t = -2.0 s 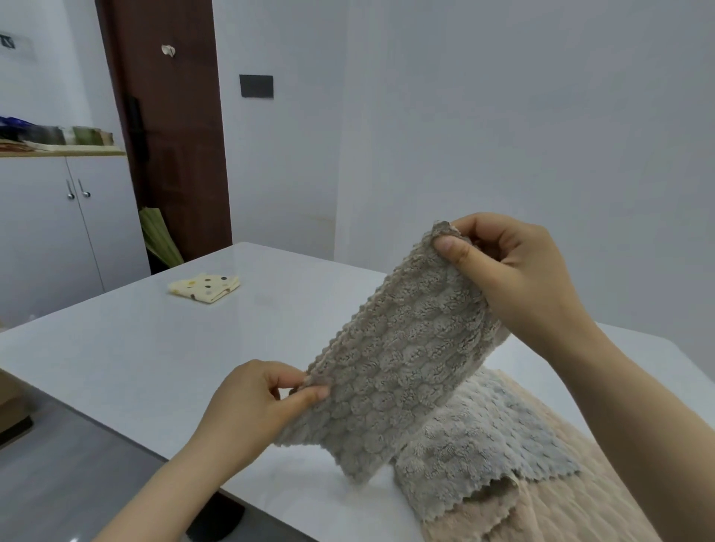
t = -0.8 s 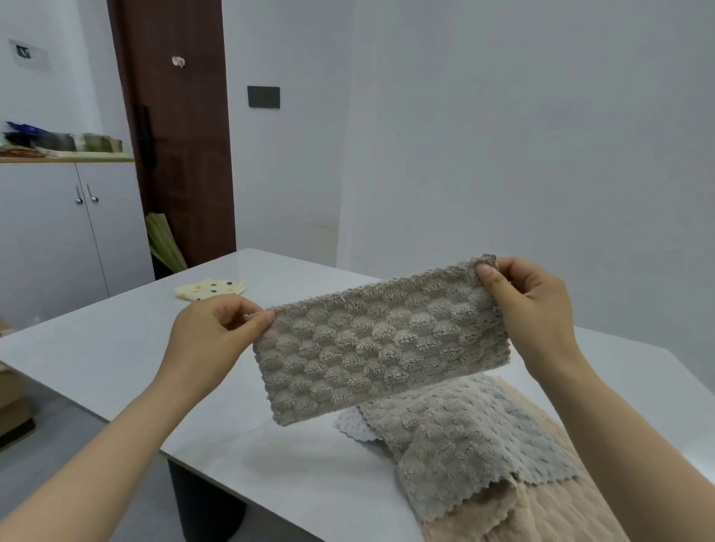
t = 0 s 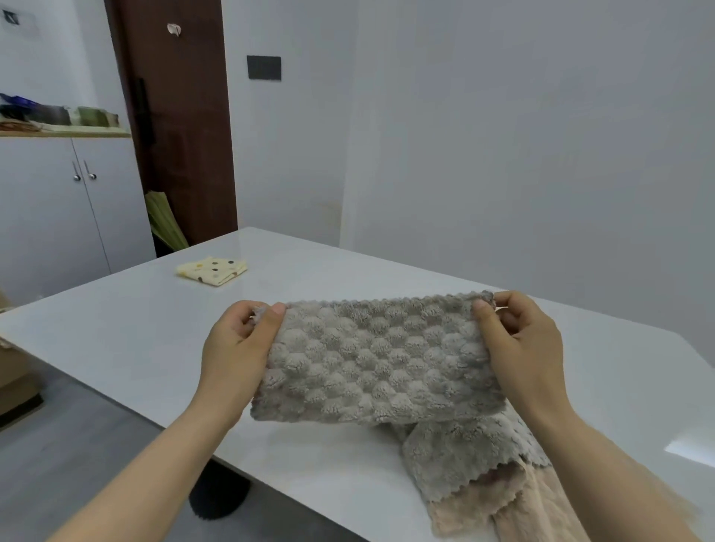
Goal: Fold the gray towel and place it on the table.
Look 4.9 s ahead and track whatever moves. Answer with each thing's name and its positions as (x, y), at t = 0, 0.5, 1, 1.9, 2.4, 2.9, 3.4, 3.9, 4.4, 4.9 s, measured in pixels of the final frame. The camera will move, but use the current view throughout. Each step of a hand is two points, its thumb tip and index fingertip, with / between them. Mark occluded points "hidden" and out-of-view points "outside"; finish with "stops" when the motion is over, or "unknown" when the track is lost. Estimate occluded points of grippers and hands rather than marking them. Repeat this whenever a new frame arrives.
gray textured towel: (378, 360) (376, 379) (364, 399) (367, 417) (364, 422) (343, 414) (361, 439) (388, 453) (403, 464) (420, 466)
left hand: (284, 297)/(285, 317) (349, 329)/(340, 320) (354, 353)/(363, 347) (349, 348)/(356, 347) (361, 359)/(359, 347) (331, 352)/(327, 330) (305, 354)/(329, 351) (319, 380)/(316, 369) (363, 388)/(358, 409) (389, 397)/(370, 408)
right hand: (479, 299)/(481, 316) (414, 320)/(420, 333) (405, 351)/(389, 321) (364, 351)/(374, 354) (364, 351)/(374, 352) (374, 367)/(384, 375) (386, 379)/(404, 393) (402, 395)/(421, 410) (420, 412)/(445, 420) (449, 419)/(448, 424)

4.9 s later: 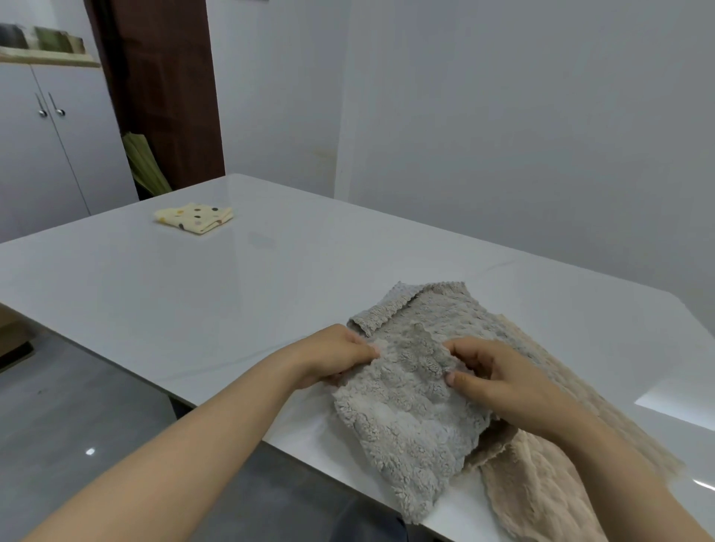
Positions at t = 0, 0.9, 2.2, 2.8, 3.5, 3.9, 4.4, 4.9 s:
gray textured towel: (410, 419) (369, 387) (354, 384) (354, 345) (335, 344) (293, 342) (238, 342) (226, 324)
left hand: (380, 350)/(360, 362) (367, 304)/(368, 319) (331, 294)/(319, 314) (315, 271)/(310, 301) (293, 304)/(280, 337) (250, 309)/(234, 341) (201, 316)/(203, 316) (201, 292)/(199, 296)
right hand: (444, 375)/(442, 379) (393, 327)/(401, 348) (405, 331)/(409, 299) (390, 321)/(374, 313) (369, 320)/(380, 342) (305, 340)/(329, 316) (250, 345)/(268, 328) (237, 322)/(260, 309)

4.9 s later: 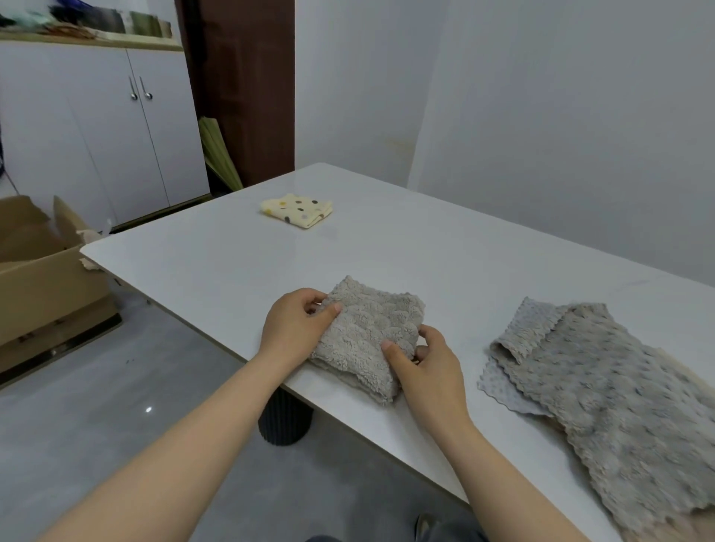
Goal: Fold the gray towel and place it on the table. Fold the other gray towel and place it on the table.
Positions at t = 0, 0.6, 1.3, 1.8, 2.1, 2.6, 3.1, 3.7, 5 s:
gray textured towel: (366, 336) (377, 320) (403, 325) stops
gray textured towel: (614, 402) (614, 402) (614, 402) (614, 402) (614, 402) (614, 402) (607, 383) (604, 335) (552, 370)
left hand: (340, 300)/(335, 303) (343, 301)/(327, 280) (346, 321)/(335, 300) (448, 371)/(446, 346) (515, 390)/(522, 367) (550, 408)/(559, 387) (562, 414)/(569, 371) (570, 360)/(573, 353) (530, 256)/(533, 251)
right hand: (385, 338)/(403, 324) (404, 326)/(431, 308) (430, 356)/(433, 344) (536, 381)/(535, 367) (598, 408)/(594, 388) (622, 439)/(613, 420) (612, 455)/(617, 420) outside outside

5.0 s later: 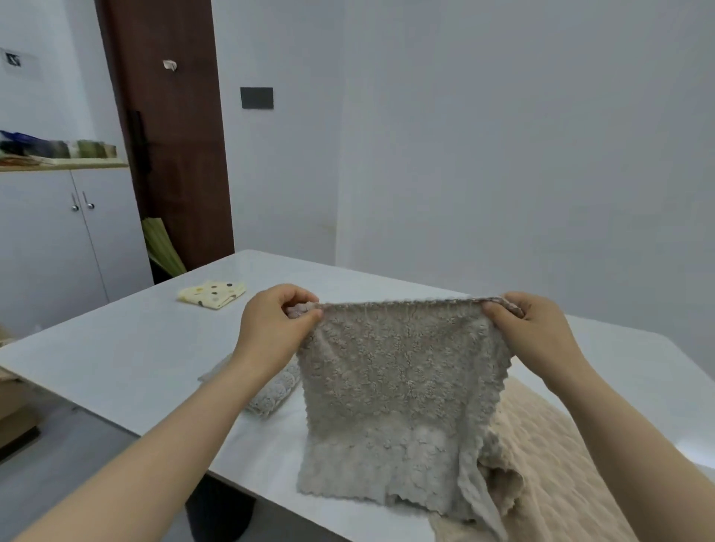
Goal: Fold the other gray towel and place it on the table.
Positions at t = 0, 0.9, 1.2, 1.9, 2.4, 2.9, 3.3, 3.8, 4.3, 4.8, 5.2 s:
gray textured towel: (402, 397) (389, 397) (382, 406) (373, 413) (367, 415) (365, 415) (357, 406) (349, 373) (340, 367) (359, 372) (370, 385)
left hand: (322, 309)/(322, 305) (344, 296)/(347, 291) (351, 313)/(347, 299) (363, 314)/(365, 311) (359, 296)/(369, 295) (359, 302)/(368, 295) (336, 286)/(345, 287) (293, 265)/(301, 266) (288, 252)/(299, 253) (337, 265)/(346, 264) (358, 319)/(353, 304)
right hand: (486, 301)/(507, 329) (454, 298)/(444, 288) (428, 317)/(414, 309) (384, 311)/(396, 324) (368, 299)/(375, 314) (364, 298)/(373, 312) (385, 301)/(395, 315) (401, 290)/(410, 285) (397, 287)/(419, 301) (364, 291)/(366, 283) (370, 291)/(372, 294)

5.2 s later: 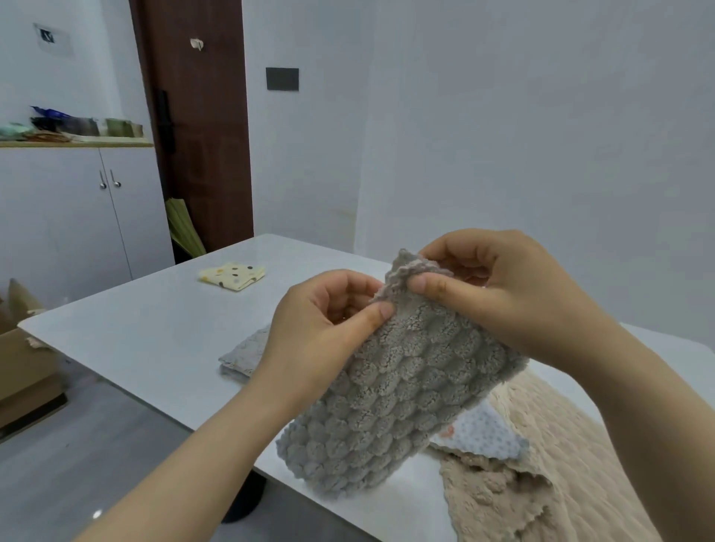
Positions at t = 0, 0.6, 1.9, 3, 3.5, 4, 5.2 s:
gray textured towel: (397, 378) (420, 370) (422, 366) (402, 393) (404, 391) (393, 403) (392, 423)
left hand: (393, 308)/(388, 292) (400, 337)/(397, 353) (307, 341)/(309, 348) (289, 348)/(290, 357) (293, 339)/(296, 347) (353, 334)/(352, 347) (378, 367)/(386, 362)
right hand: (410, 279)/(411, 282) (433, 253)/(445, 270) (519, 293)/(516, 309) (505, 340)/(499, 356) (504, 339)/(501, 355) (431, 353)/(436, 368) (392, 367)/(415, 365)

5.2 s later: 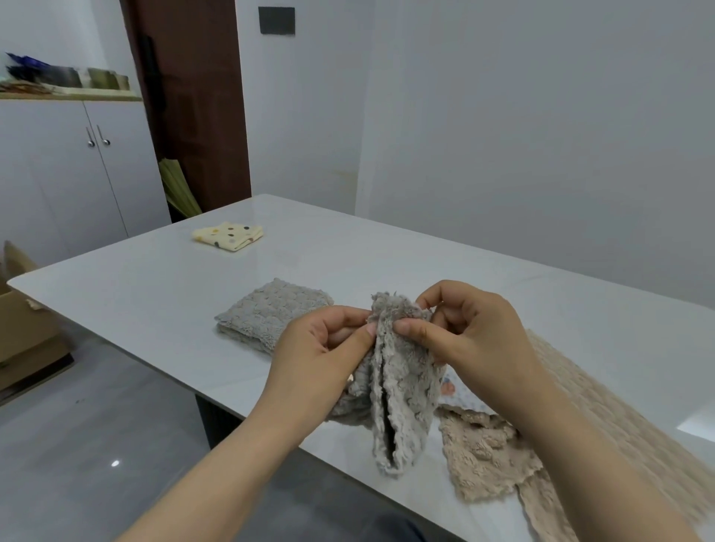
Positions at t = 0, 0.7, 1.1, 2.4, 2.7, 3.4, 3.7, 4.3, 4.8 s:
gray textured towel: (393, 380) (374, 370) (373, 370) (407, 399) (403, 399) (404, 356) (411, 337) (425, 333) (464, 377)
light blue patterned cloth: (458, 391) (458, 391) (458, 391) (458, 391) (461, 364) (440, 303) (436, 287) (434, 280) (434, 280)
beige textured towel: (603, 430) (603, 430) (603, 430) (603, 430) (611, 444) (560, 367) (543, 339) (544, 330) (544, 330)
left hand: (379, 323)/(387, 318) (358, 326)/(363, 295) (335, 317)/(342, 309) (399, 377)/(397, 347) (407, 389)/(401, 343) (410, 349)/(404, 309) (418, 332)/(410, 295) (430, 323)/(420, 291) (475, 361)/(462, 323)
right hand: (394, 322)/(418, 321) (403, 345)/(421, 329) (412, 350)/(446, 348) (462, 388)/(470, 350) (459, 451)/(469, 388) (456, 360)/(458, 328) (452, 333)/(456, 308) (458, 311)/(460, 297) (493, 372)/(466, 378)

